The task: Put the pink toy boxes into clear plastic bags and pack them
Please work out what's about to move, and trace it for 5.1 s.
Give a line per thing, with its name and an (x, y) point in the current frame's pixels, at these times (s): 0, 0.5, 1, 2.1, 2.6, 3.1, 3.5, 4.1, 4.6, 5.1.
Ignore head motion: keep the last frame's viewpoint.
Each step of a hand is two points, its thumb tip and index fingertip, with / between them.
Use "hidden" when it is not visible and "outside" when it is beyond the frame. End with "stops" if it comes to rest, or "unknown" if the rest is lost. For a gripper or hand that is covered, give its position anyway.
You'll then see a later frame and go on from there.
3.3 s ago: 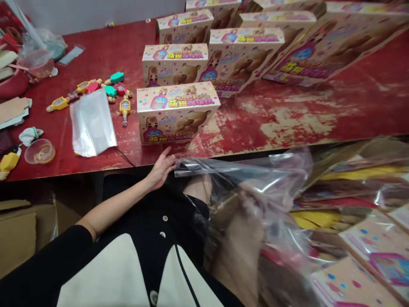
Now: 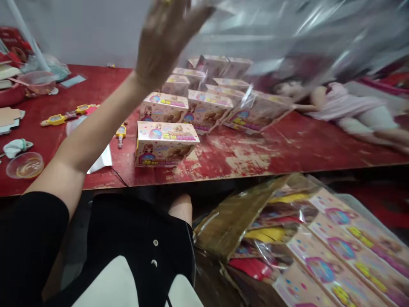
pink toy box: (166, 143) (166, 143) (166, 143) (166, 143) (166, 146) (180, 183) (157, 163) stops
clear plastic bag: (281, 47) (165, 107) (159, 115) (175, 123) (164, 140) (182, 171) (168, 151) (159, 152) (156, 155) (158, 157)
left hand: (172, 23)/(180, 36) (133, 130)/(134, 130) (137, 143)/(139, 142) (138, 138)/(134, 145) (134, 148)/(132, 152) (130, 111)/(126, 117) (120, 135)/(116, 125) (118, 123)/(90, 95) (115, 122)/(87, 97) (115, 116)/(87, 95)

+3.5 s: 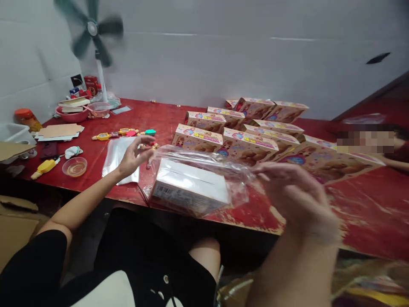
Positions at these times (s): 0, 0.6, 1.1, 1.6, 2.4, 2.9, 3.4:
clear plastic bag: (198, 177) (189, 176) (185, 178) (187, 180) (194, 177) (195, 176) (194, 180)
left hand: (159, 153)/(156, 145) (158, 143)/(142, 121) (156, 143)/(138, 121) (158, 138)/(139, 120) (166, 136)/(144, 104) (153, 133)/(135, 110) (170, 169)/(176, 156)
right hand: (258, 173)/(250, 166) (169, 141)/(168, 127) (154, 142)/(147, 137) (155, 144)/(148, 140) (163, 132)/(159, 127) unknown

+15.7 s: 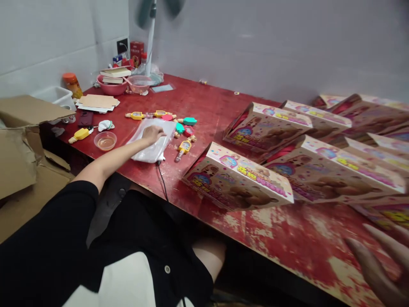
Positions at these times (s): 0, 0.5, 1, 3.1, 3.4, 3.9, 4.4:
clear plastic bag: (152, 142) (328, 151) (361, 306) (339, 129) (244, 157) (246, 167) (244, 168)
left hand: (166, 134)/(163, 135) outside/(392, 109) unknown

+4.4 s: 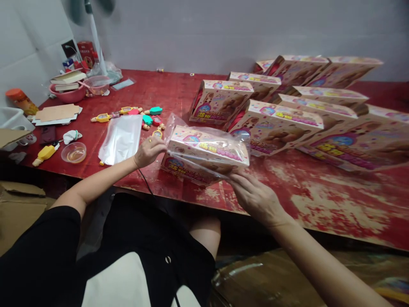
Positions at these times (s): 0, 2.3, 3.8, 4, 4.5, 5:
pink toy box: (204, 156) (199, 169) (177, 161) (173, 158) (188, 164) (188, 164)
clear plastic bag: (206, 148) (204, 165) (186, 142) (179, 143) (178, 155) (165, 150)
left hand: (166, 151)/(167, 152) (176, 137)/(172, 135) (171, 89)/(169, 88) (158, 114)/(154, 107) (159, 135)/(147, 108) (146, 113)/(149, 116)
right hand: (232, 186)/(220, 180) (228, 156)/(236, 159) (243, 122)/(239, 128) (254, 120)/(250, 127) (159, 127)/(166, 83) (144, 108)/(147, 108)

